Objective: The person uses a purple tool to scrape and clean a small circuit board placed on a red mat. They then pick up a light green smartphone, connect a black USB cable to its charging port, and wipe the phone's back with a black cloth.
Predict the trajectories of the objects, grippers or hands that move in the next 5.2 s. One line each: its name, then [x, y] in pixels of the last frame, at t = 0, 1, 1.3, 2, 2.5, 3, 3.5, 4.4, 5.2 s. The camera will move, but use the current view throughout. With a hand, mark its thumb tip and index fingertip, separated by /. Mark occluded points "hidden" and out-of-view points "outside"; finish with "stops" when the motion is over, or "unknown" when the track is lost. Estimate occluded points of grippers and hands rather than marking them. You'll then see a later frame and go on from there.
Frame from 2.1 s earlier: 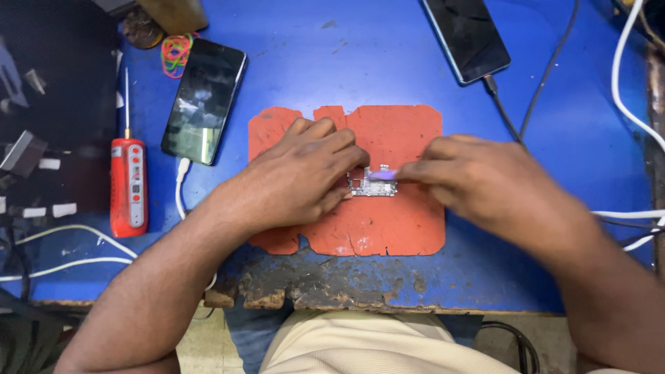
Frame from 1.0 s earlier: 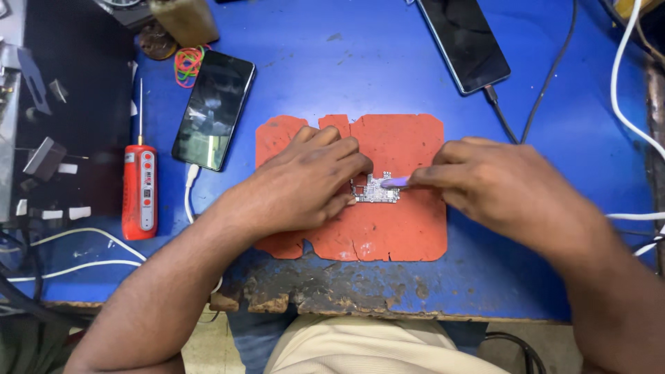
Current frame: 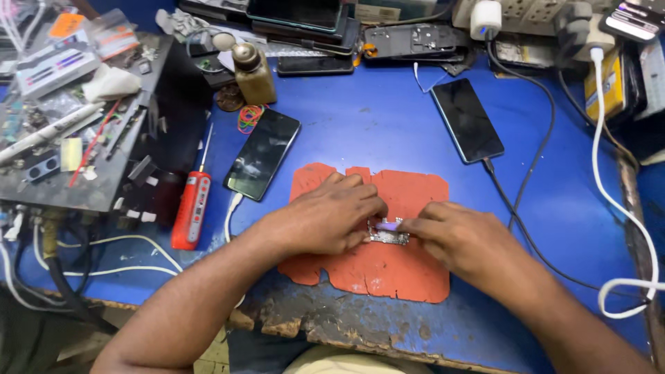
purple toothbrush: [393, 226] [404, 227] [402, 226] [395, 227] [407, 226] [400, 229] [487, 141] [480, 103] [471, 96]
black smartphone with light blue-green edges: [467, 119] [467, 119] [467, 119] [467, 119] [467, 119] [467, 119] [467, 119] [463, 116] [452, 123]
left hand: [362, 237]/[376, 219] [256, 144]/[259, 141] [256, 154]/[254, 158] [370, 245]/[376, 221] [368, 243]/[376, 221] [367, 245]/[378, 220] stops
right hand: [429, 243]/[413, 224] [436, 244]/[410, 223] [438, 241]/[408, 224] [432, 243]/[407, 226] [439, 242]/[406, 222] [434, 246]/[404, 226] [494, 163]/[491, 144] [440, 129]/[494, 87] [429, 124]/[482, 71]

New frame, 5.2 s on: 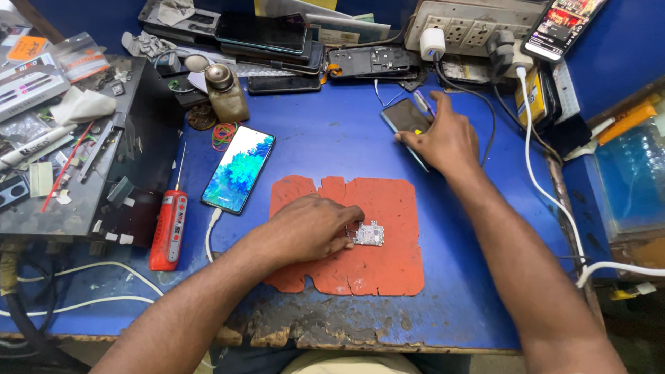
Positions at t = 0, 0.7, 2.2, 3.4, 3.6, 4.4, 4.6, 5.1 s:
purple toothbrush: [428, 107] [437, 152] [389, 233] [377, 238] [374, 236] [411, 224] [375, 236] [381, 231]
right hand: [394, 134]/[435, 85] [434, 181]/[427, 154] [400, 241]/[388, 230] [398, 245]/[386, 233] [402, 242]/[391, 230] [406, 239]/[392, 227] [404, 243]/[391, 230] [402, 242]/[389, 230]

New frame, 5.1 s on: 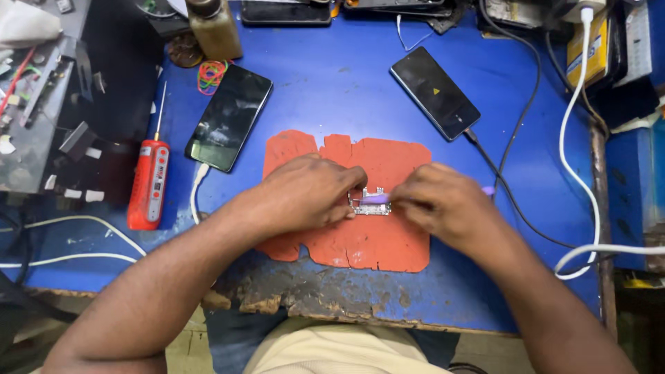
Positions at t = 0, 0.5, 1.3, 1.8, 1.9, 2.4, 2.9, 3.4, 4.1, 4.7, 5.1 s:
purple toothbrush: [386, 198] [414, 201] [381, 207] [421, 199] [384, 205] [425, 205] [390, 201] [387, 196] [385, 200] [380, 199] [386, 197]
right hand: [407, 212]/[395, 198] [410, 214]/[397, 198] [412, 218]/[402, 202] [415, 214]/[404, 199] [414, 216]/[403, 199] [419, 218]/[409, 205] [411, 212]/[403, 199] [415, 208]/[408, 197] [413, 214]/[405, 204] [409, 208]/[402, 199] [404, 208]/[396, 198]

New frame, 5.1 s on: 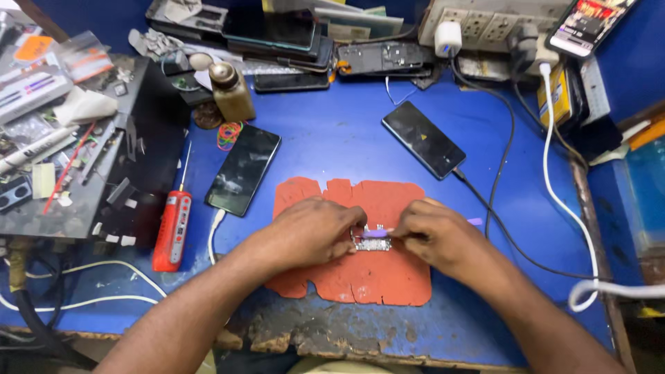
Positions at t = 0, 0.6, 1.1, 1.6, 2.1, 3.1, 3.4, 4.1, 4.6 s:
purple toothbrush: [389, 234] [390, 237] [407, 228] [401, 236] [380, 241] [376, 234] [379, 234] [383, 233] [409, 227]

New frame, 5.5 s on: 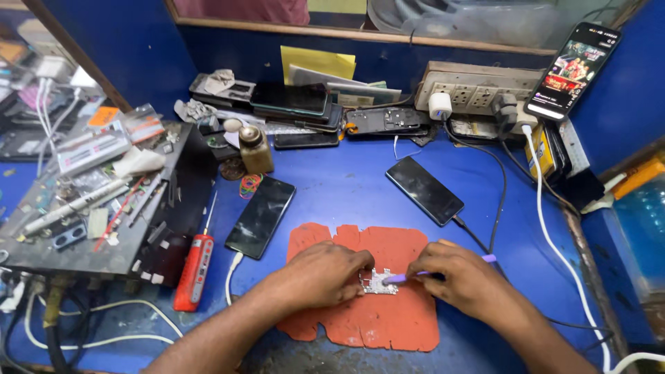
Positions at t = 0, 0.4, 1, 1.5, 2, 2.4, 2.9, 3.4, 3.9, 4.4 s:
purple toothbrush: [418, 274] [395, 276] [413, 275] [392, 280] [388, 281] [416, 279] [387, 281] [416, 275] [403, 277] [393, 277]

